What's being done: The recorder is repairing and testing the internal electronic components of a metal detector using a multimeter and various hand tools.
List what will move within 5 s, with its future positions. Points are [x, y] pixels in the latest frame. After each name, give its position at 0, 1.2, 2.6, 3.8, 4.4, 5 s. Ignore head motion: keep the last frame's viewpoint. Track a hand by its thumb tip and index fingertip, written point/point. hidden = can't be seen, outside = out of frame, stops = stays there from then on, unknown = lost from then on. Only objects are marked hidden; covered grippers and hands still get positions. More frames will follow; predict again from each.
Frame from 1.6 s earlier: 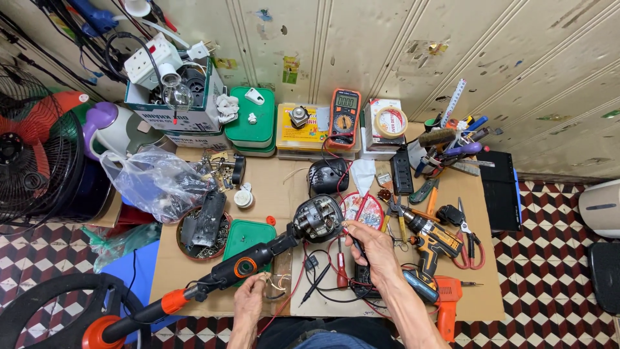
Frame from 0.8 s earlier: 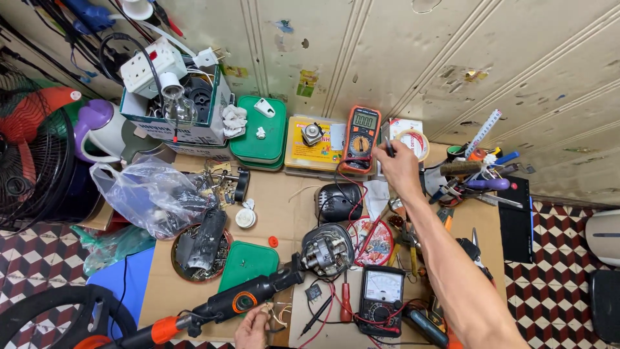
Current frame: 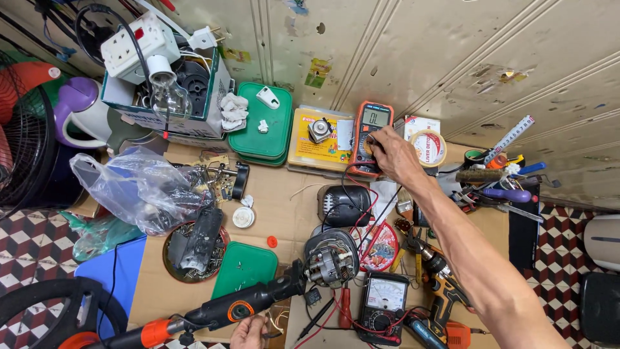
black multimeter test probe: [377, 146] [413, 232] [392, 309] [392, 302] [392, 292] [389, 285]
bundle of thin wires with red test lead: [272, 325] [272, 323] [272, 338] [272, 326] stops
left hand: [260, 317]/[265, 315] [261, 318]/[268, 317] [261, 331]/[267, 326] [259, 318]/[267, 314] stops
right hand: [374, 147]/[371, 140] [413, 206]/[407, 195] [381, 295]/[371, 280] [381, 287]/[372, 271] [385, 279]/[375, 264] [384, 271]/[375, 260]

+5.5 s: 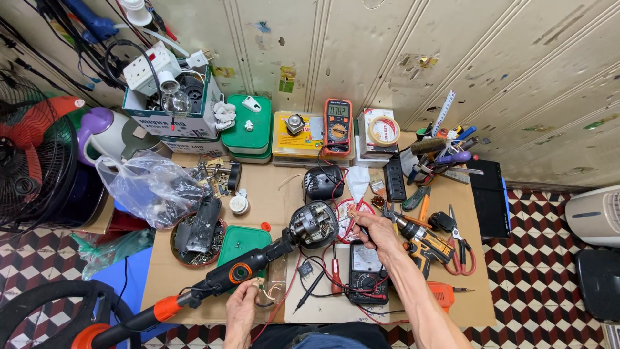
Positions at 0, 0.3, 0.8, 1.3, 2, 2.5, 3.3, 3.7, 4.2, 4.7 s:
black multimeter test probe: [364, 232] [364, 231] [364, 231] [367, 229] [365, 229] [367, 231] [368, 246] [353, 248] stops
right hand: [357, 219]/[351, 213] [358, 219]/[351, 213] [358, 219]/[351, 213] [359, 218]/[352, 213] [358, 218]/[354, 212] [359, 218]/[356, 211] [362, 233]/[357, 223] [344, 231]/[341, 222] stops

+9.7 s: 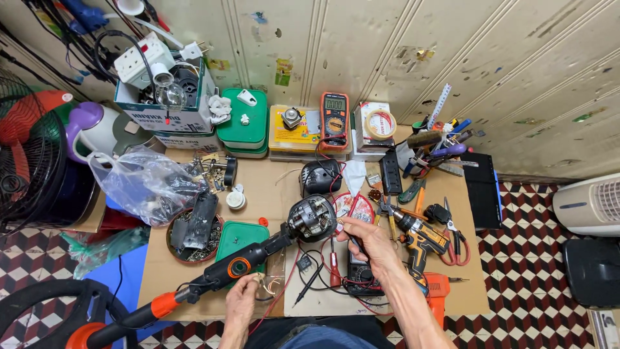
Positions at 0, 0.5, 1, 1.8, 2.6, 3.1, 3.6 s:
black multimeter test probe: [356, 242] [358, 241] [359, 247] [374, 272] [359, 250] [374, 210] [344, 115]
right hand: [348, 227]/[341, 220] [351, 228]/[344, 219] [353, 231]/[345, 224] [385, 254]/[375, 254] [357, 234]/[346, 235] [370, 195]/[368, 195] [339, 119]/[342, 112]

